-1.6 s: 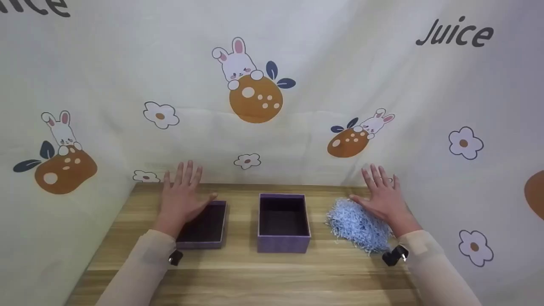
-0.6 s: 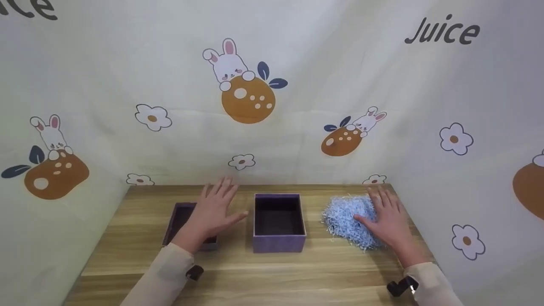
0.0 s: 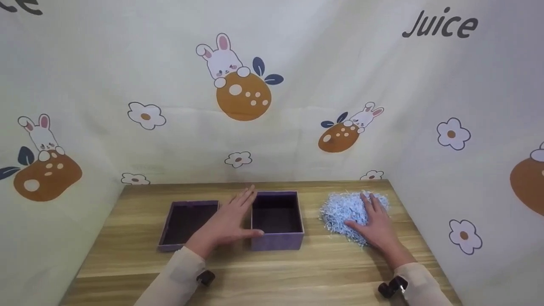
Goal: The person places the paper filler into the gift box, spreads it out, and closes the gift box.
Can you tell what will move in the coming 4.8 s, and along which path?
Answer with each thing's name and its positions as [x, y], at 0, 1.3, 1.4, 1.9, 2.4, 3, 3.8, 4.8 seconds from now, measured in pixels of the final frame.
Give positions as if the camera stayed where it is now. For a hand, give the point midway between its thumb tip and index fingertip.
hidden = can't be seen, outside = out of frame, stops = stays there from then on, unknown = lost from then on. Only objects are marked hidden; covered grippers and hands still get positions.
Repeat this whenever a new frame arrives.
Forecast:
light blue shredded paper filler: [349, 217] [346, 211] [346, 208] [333, 199] [304, 194] [281, 210] [271, 216] [271, 215]
right hand: [351, 210] [362, 208] [362, 205] [350, 192] [315, 187] [287, 201] [262, 210] [262, 208]

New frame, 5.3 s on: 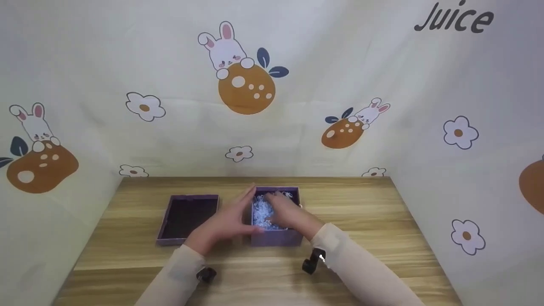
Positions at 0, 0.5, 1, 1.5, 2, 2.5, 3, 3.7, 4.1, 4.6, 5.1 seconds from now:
right hand: [262, 211] [262, 211] [262, 220] [259, 218] [272, 209] [265, 210] [270, 204] [297, 209] [297, 207] [282, 200] [261, 217]

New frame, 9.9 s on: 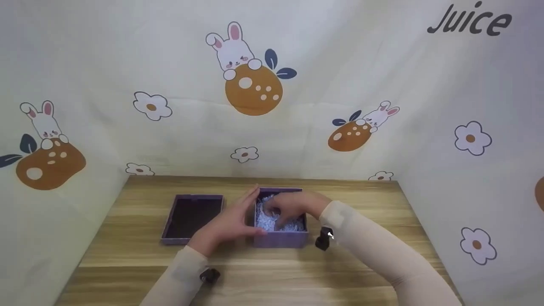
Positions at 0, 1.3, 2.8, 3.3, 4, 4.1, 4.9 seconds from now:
light blue shredded paper filler: [273, 218] [275, 221] [273, 218] [272, 218] [290, 216] stops
left hand: [260, 212] [260, 211] [261, 212] [260, 211] [230, 209] [225, 209] [176, 223]
right hand: [270, 227] [267, 222] [272, 222] [273, 221] [241, 214] [236, 214] [205, 229]

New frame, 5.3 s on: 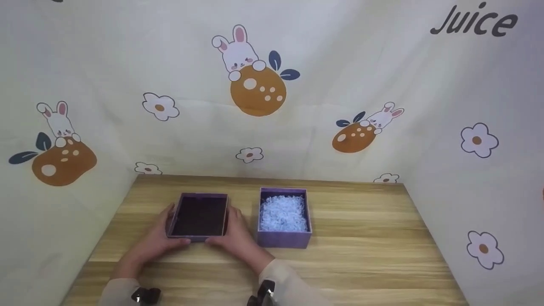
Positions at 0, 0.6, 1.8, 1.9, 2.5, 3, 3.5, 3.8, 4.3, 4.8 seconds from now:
purple gift box lid with ribbon bow: [199, 217] [198, 214] [196, 204] [199, 204] [221, 204] [252, 205] [274, 202] [283, 204] [290, 207] [291, 205]
left hand: [177, 224] [178, 221] [174, 214] [176, 213] [199, 213] [227, 214] [248, 211] [255, 213] [261, 217] [262, 213]
right hand: [211, 224] [211, 222] [211, 212] [213, 211] [236, 212] [269, 212] [291, 210] [300, 213] [308, 216] [310, 216]

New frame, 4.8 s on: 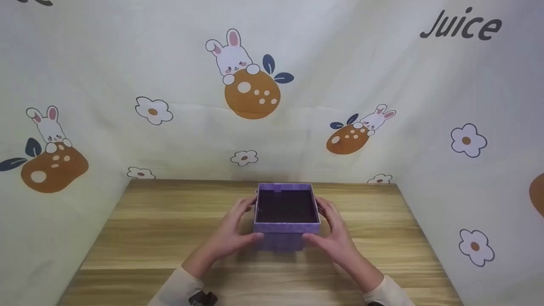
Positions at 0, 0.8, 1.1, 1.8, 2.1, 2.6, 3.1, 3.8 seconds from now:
left hand: [258, 216] [257, 205] [260, 207] [258, 201] [261, 209] [260, 210] [258, 214] [258, 218]
right hand: [305, 218] [308, 210] [310, 209] [307, 206] [304, 218] [300, 211] [296, 214] [294, 219]

